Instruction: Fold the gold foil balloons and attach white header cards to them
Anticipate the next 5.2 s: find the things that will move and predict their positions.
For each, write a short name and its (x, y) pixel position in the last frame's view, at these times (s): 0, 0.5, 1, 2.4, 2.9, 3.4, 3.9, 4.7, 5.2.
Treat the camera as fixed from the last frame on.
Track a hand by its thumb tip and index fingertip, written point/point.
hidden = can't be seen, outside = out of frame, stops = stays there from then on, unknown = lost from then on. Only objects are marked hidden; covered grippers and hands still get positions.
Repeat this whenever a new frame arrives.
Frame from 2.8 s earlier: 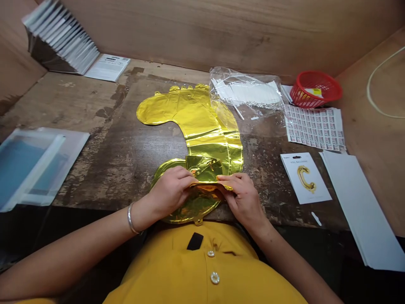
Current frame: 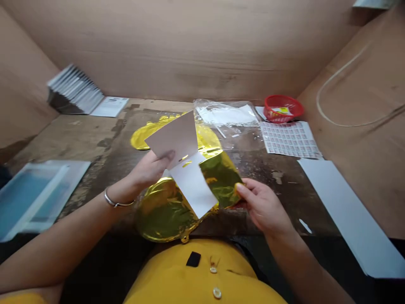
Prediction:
folded gold foil balloon: (221, 179) (183, 185) hidden hidden hidden hidden hidden hidden hidden
white header card with gold C: (185, 160) (171, 180) (186, 186) (160, 187) (191, 168) (187, 173) (197, 178) (214, 186) (212, 191)
clear plastic sleeve: hidden hidden hidden hidden hidden (36, 192) (87, 185) (164, 175) (166, 176)
left hand: (177, 151)/(180, 151) (162, 165)/(171, 160) (176, 196)/(182, 175) (154, 187)/(157, 179) (39, 187)/(46, 182) (28, 193)/(27, 193) (72, 178)/(80, 171) (181, 187)/(183, 173) (180, 191)/(184, 173)
right hand: (238, 184)/(234, 186) (193, 187)/(193, 191) (209, 187)/(208, 189) (187, 199)/(183, 172) (195, 173)/(196, 175) (191, 176)/(193, 178) unknown

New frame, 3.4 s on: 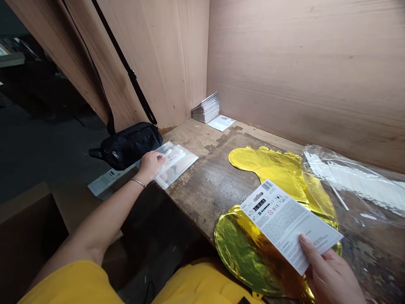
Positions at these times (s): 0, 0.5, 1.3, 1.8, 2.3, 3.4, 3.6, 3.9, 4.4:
white header card with gold C: (289, 225) (302, 240) (326, 271) (322, 275) (305, 253) (291, 220) (288, 223) (286, 222) (294, 225)
clear plastic sleeve: (167, 160) (213, 181) (255, 206) (254, 207) (264, 220) (291, 220) (288, 223) (286, 224) (293, 228)
left hand: (165, 159)/(163, 158) (211, 172)/(213, 168) (270, 232)/(276, 218) (266, 235)/(274, 217) (266, 236)/(281, 224) (295, 230)/(288, 224) (282, 213)/(272, 202) (289, 227)/(280, 215) (294, 246)/(285, 208)

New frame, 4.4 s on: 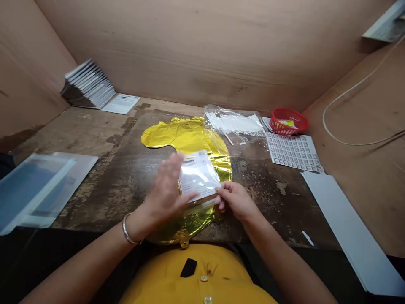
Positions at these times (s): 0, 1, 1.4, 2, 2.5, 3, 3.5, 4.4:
white plastic straw: (228, 138) (230, 145) (225, 199) (216, 196) (214, 194) hidden hidden hidden
left hand: (199, 192)/(190, 167) (204, 196)/(200, 188) (203, 188)/(197, 190) (201, 200)/(201, 182) (200, 200)/(201, 181) (198, 201)/(202, 184) (193, 205)/(198, 194) (177, 214)/(190, 208)
right hand: (211, 189)/(217, 196) (238, 153)/(238, 150) (242, 205)/(243, 208) (217, 203)/(215, 199) (216, 199)/(217, 199) (219, 190)/(218, 191) (219, 205)/(209, 195) (191, 221)/(183, 220)

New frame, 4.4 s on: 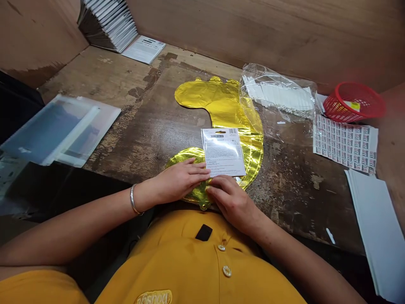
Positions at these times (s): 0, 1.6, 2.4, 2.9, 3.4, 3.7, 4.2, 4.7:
white header card with gold C: (223, 152) (232, 159) (228, 155) (231, 148) (279, 185) (259, 144) (144, 31) (152, 30)
clear plastic sleeve: (223, 155) (232, 159) (228, 155) (231, 148) (279, 185) (259, 144) (144, 31) (152, 30)
left hand: (198, 182)/(211, 180) (220, 183)/(222, 180) (207, 168)/(205, 161) (216, 159)/(213, 151) (243, 181)/(252, 175) (231, 177)/(248, 151) (145, 47)/(145, 43) (177, 60)/(174, 55)
right hand: (213, 192)/(204, 189) (270, 252)/(271, 260) (240, 172)/(239, 172) (269, 210)/(257, 200) (314, 232)/(302, 215) (251, 151)/(239, 147) (218, 167)/(212, 157) (236, 156)/(227, 148)

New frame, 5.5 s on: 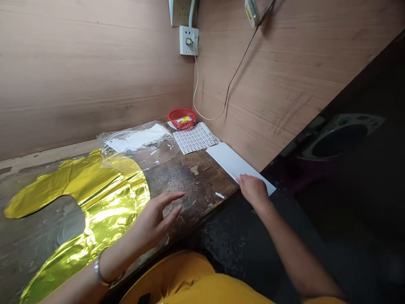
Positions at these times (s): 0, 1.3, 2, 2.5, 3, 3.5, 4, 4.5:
white header card with gold C: (239, 167) (213, 206) (202, 221) (204, 225) (205, 228) (203, 220) (203, 178) (203, 169)
left hand: (181, 207)/(185, 196) (198, 197)/(199, 195) (204, 200)/(199, 207) (198, 204)/(195, 216) (209, 220)/(205, 227) (203, 215)/(204, 216) (197, 183)/(190, 161) (208, 184)/(209, 174)
right hand: (238, 179)/(238, 180) (222, 193)/(218, 190) (215, 198)/(218, 208) (218, 202)/(218, 209) (222, 208)/(218, 211) (228, 224)/(231, 226) (213, 172)/(214, 176) (237, 181)/(242, 168)

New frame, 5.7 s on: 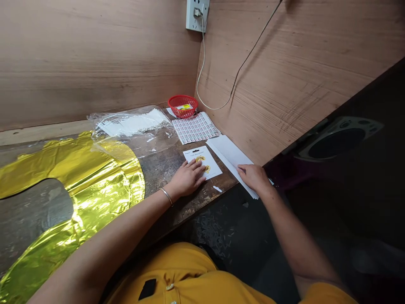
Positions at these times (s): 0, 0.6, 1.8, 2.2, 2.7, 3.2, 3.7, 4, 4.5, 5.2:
white header card with gold C: (233, 162) (211, 181) (208, 225) (205, 224) (208, 226) (203, 215) (204, 163) (201, 163) (203, 163) (200, 158)
white header card with gold C: hidden hidden hidden hidden hidden hidden hidden hidden (234, 162) (216, 150)
left hand: (205, 178)/(205, 168) (215, 183)/(212, 182) (201, 195)/(196, 201) (199, 201)/(196, 208) (200, 209)/(191, 219) (196, 199)/(192, 207) (198, 168)/(201, 158) (201, 175)/(202, 164) (201, 175)/(202, 164) (232, 176)/(229, 170)
right hand: (238, 168)/(237, 169) (223, 201)/(229, 177) (216, 196)/(221, 204) (219, 197)/(217, 193) (215, 206)/(215, 211) (228, 216)/(227, 214) (207, 153)/(207, 154) (207, 154)/(209, 149) (236, 173)/(237, 164) (233, 194)/(232, 171)

